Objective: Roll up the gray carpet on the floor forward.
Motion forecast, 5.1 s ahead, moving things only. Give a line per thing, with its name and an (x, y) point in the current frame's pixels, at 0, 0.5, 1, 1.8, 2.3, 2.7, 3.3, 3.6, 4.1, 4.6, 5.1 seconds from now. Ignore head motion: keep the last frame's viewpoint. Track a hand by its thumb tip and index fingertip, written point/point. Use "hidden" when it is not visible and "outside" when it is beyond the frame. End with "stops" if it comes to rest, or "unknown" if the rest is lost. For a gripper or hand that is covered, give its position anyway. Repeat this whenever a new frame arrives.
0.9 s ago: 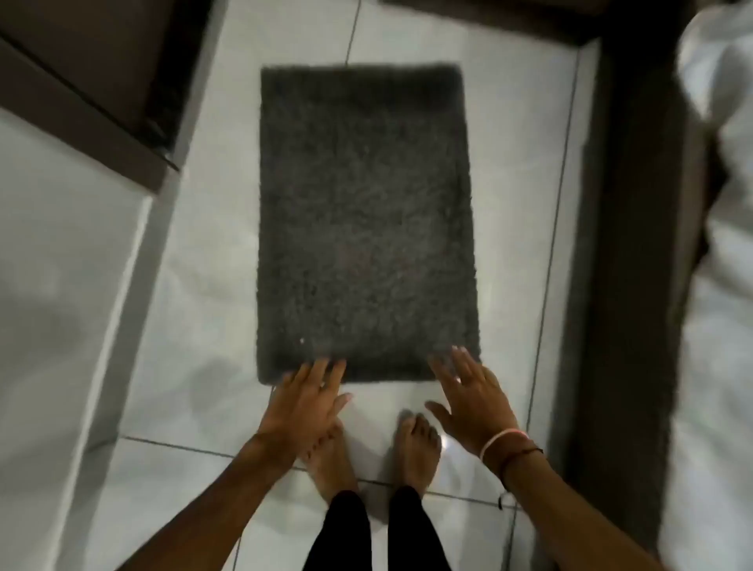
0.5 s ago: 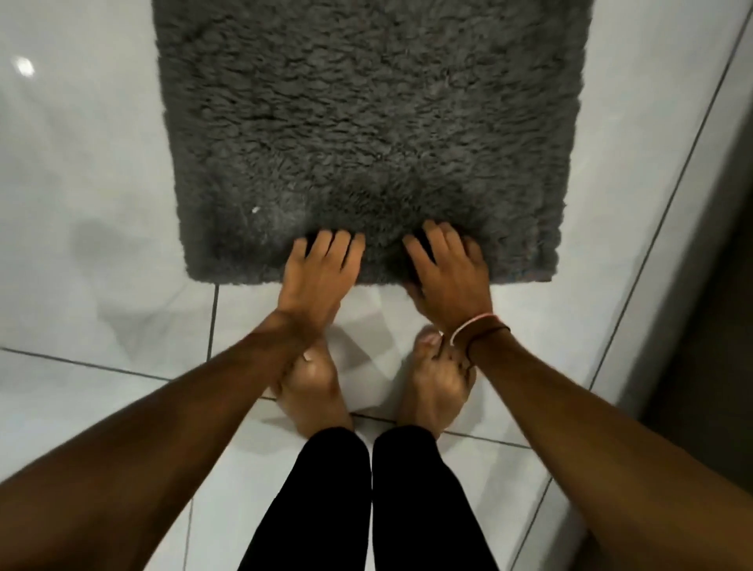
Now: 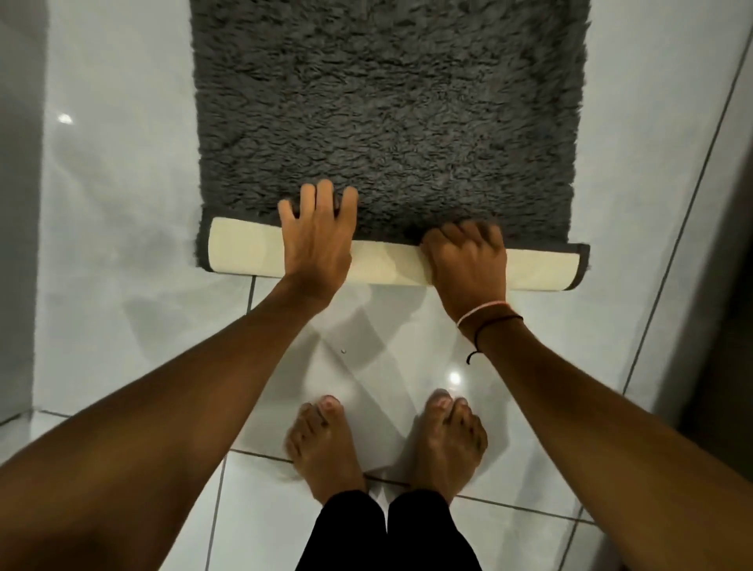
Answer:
gray shaggy carpet with cream backing: (388, 118) (389, 122) (380, 141) (378, 175) (383, 204) (382, 210) (379, 213) (378, 215) (365, 304) (369, 258) (370, 327)
left hand: (323, 242)/(336, 205) (336, 299)/(340, 249) (329, 350)/(327, 304) (316, 382)/(335, 335) (327, 331)/(326, 269) (316, 361)/(329, 295) (322, 295)/(336, 234) (323, 320)/(345, 255) (318, 388)/(343, 330) (335, 301)/(350, 220) (322, 362)/(349, 292)
right hand: (431, 244)/(434, 243) (436, 274)/(423, 256) (428, 332)/(437, 300) (436, 381)/(433, 342) (404, 342)/(434, 271) (440, 360)/(433, 307) (451, 306)/(448, 248) (433, 340)/(441, 262) (432, 401)/(436, 333) (439, 313)/(452, 225) (454, 355)/(443, 295)

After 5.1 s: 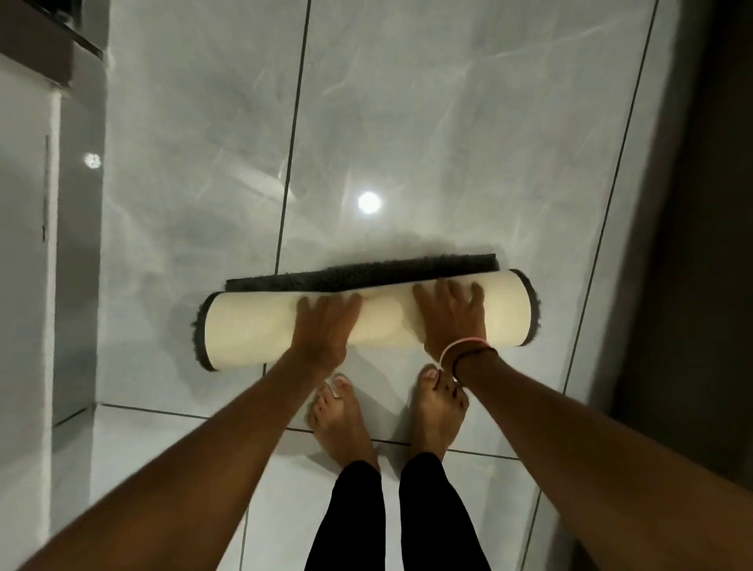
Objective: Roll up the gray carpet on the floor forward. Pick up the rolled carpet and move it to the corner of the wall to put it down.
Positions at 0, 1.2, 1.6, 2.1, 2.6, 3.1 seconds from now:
gray shaggy carpet with cream backing: (369, 312) (383, 229) outside hidden hidden hidden
left hand: (335, 340)/(353, 287) (378, 277)/(351, 221) outside unknown
right hand: (433, 328)/(422, 284) (488, 201)/(498, 214) outside unknown

